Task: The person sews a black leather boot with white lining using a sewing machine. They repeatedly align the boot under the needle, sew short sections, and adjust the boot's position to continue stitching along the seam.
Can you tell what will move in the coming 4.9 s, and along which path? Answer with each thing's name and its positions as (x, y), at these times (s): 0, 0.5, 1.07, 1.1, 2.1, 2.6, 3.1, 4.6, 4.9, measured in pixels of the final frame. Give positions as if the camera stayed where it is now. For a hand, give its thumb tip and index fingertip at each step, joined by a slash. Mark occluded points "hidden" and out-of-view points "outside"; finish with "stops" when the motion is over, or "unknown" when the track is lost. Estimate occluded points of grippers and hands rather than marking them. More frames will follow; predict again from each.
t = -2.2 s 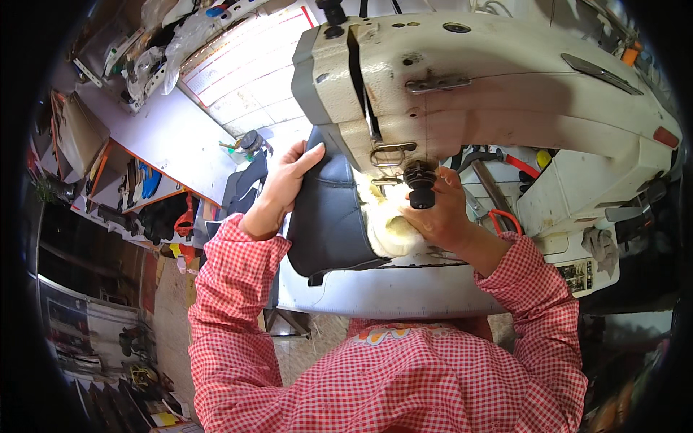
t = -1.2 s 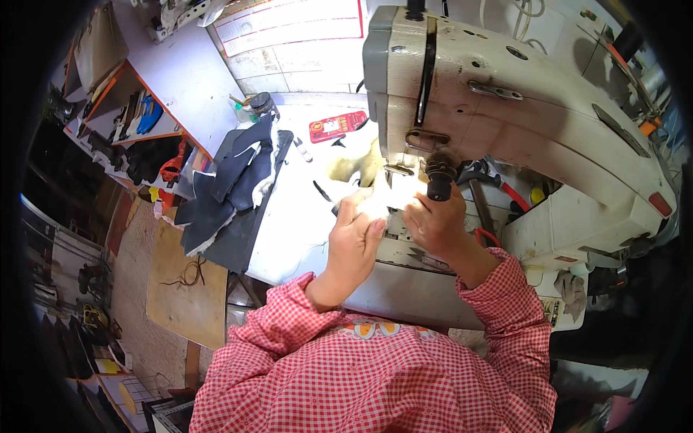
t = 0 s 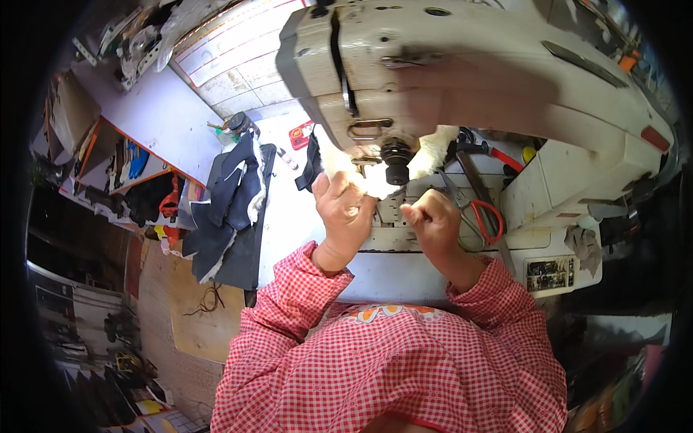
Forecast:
black leather boot with white fleece lining: (352, 168) (376, 164) (372, 172) (376, 173) (352, 168) (353, 179) (358, 168) (357, 176) (361, 178)
left hand: (368, 193)/(369, 190) (371, 187)/(358, 192) (365, 197)/(365, 196) (364, 198)/(367, 197) (372, 197)/(376, 197) (368, 232)/(363, 213) (361, 188)/(374, 194) (311, 187)/(354, 180) (331, 157)/(358, 156)
right hand: (396, 208)/(418, 214) (393, 157)/(390, 148) (396, 142)/(391, 137) (399, 144)/(393, 139) (387, 211)/(381, 201) (388, 210)/(384, 205) (384, 204)/(379, 199) (382, 208)/(375, 202) (384, 208)/(373, 203)

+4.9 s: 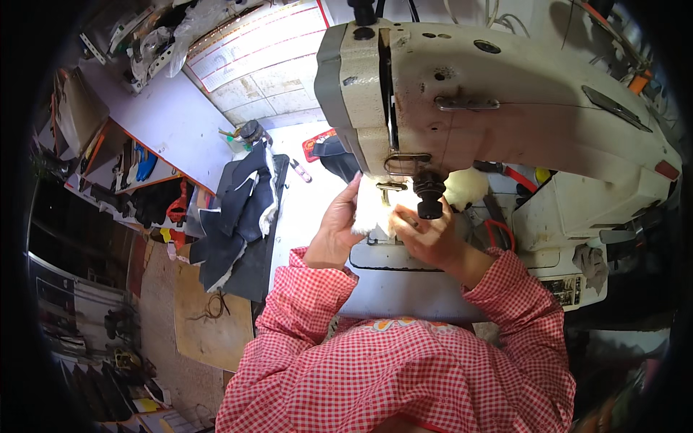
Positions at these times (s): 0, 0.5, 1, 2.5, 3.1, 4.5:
black leather boot with white fleece lining: (379, 197) (373, 196) (370, 190) (323, 225) (318, 223) (317, 233)
left hand: (349, 174)/(376, 175) (347, 189)/(368, 180) (348, 187)/(366, 177) outside (330, 268)/(325, 249) (328, 271)/(330, 269)
right hand: (401, 228)/(390, 223) (393, 230)/(385, 217) (399, 227)/(394, 215) (336, 249)/(329, 245) (344, 256)/(339, 249) (337, 256)/(338, 247)

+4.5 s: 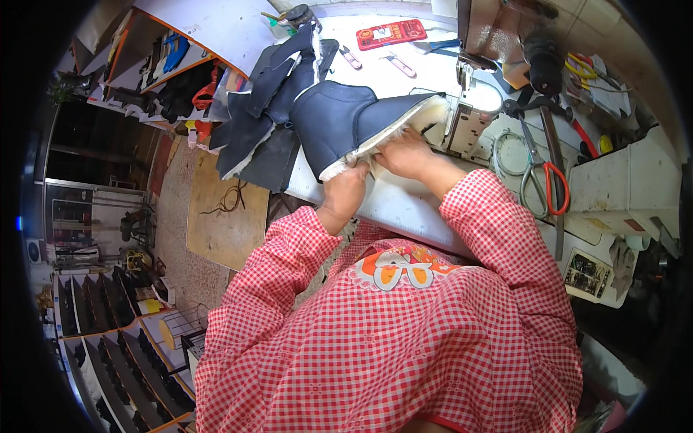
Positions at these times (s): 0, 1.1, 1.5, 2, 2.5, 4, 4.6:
left hand: (362, 169)/(364, 168) (361, 160)/(359, 150) (361, 162)/(364, 156) (369, 170)/(370, 170) (368, 175)/(368, 172) (359, 165)/(359, 160) (364, 165)/(364, 163)
right hand: (376, 155)/(378, 146) (380, 171)/(376, 167) (377, 166)/(374, 163) (384, 170)/(381, 156) (385, 162)/(382, 155) (377, 171)/(371, 154) (378, 167)/(371, 156)

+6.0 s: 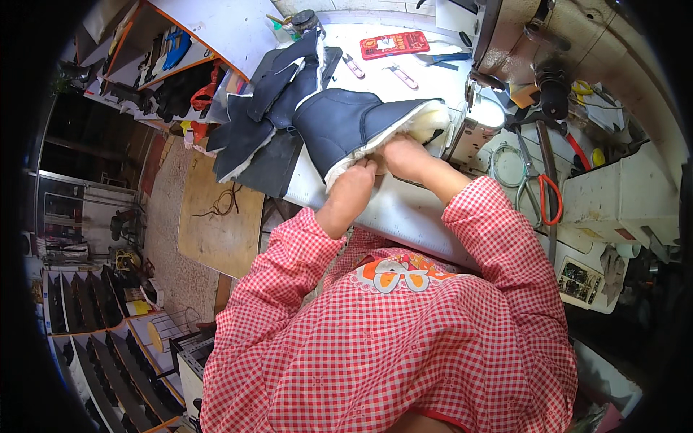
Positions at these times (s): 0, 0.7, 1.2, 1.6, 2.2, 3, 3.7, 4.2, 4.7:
left hand: (365, 175)/(367, 172) (361, 151)/(367, 141) (359, 145)/(366, 130) (365, 153)/(371, 132) (371, 174)/(367, 149) (370, 177)/(371, 172) (370, 170)/(368, 164) (368, 177)/(366, 163) (355, 210)/(355, 195)
right hand: (388, 157)/(381, 153) (392, 158)/(378, 157) (386, 161)/(376, 156) (386, 162)/(374, 155) (387, 160)/(381, 159) (386, 172)/(374, 155) (378, 163)/(376, 152) stops

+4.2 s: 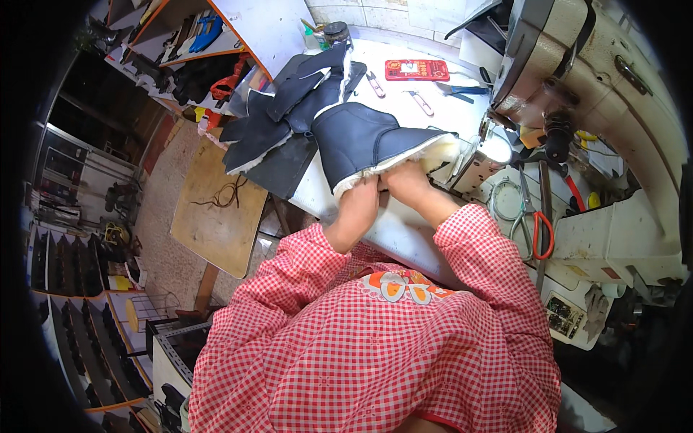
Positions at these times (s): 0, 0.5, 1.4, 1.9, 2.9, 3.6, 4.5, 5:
black leather boot with white fleece lining: (374, 144) (374, 145) (373, 148) (373, 147) (378, 143) (370, 157) stops
left hand: (374, 193)/(374, 180) (358, 223)/(360, 208) (365, 194)/(371, 190) (373, 190)/(374, 178) (361, 184)/(366, 182) (367, 214)/(371, 200) (368, 189)/(364, 184) (360, 246)/(355, 242)
right hand: (387, 182)/(387, 177) (383, 181)/(377, 176) (388, 189)/(384, 185) (386, 189)/(382, 186) (390, 187)/(388, 168) (382, 198)/(377, 172) stops

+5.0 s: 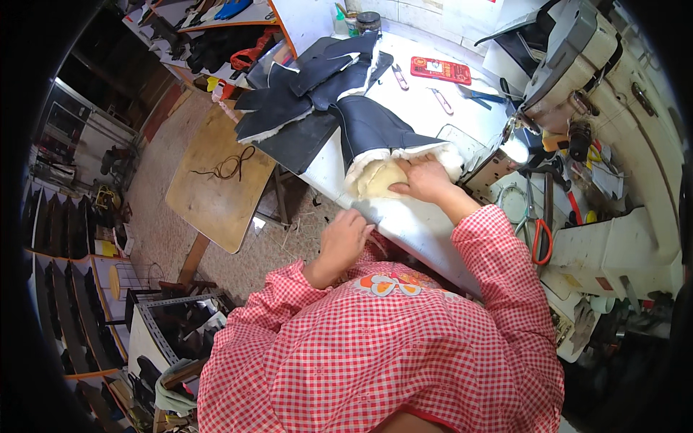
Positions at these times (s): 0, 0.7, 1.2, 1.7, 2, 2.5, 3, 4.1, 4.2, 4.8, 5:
black leather boot with white fleece lining: (388, 146) (385, 144) (384, 146) (385, 145) (387, 145) (385, 144) (388, 144) (368, 144) (370, 143) (381, 148) (381, 148)
left hand: (367, 230)/(362, 225) (360, 191)/(362, 181) (356, 187)/(359, 184) (350, 192)/(357, 186) (350, 196)/(360, 187) (352, 193)/(363, 180) (351, 189)/(355, 181) (326, 169)/(330, 164) (326, 165)/(331, 159) (377, 209)/(394, 196) (367, 203)/(379, 196)
right hand: (392, 189)/(397, 157) (392, 187)/(380, 167) (391, 190)/(380, 169) (392, 191)/(382, 171) (388, 200)/(381, 182) (379, 188)/(380, 185) (378, 175)/(380, 176) (377, 190)/(371, 162) (379, 190)/(377, 160) (404, 161)/(396, 154) (398, 162)/(393, 156)

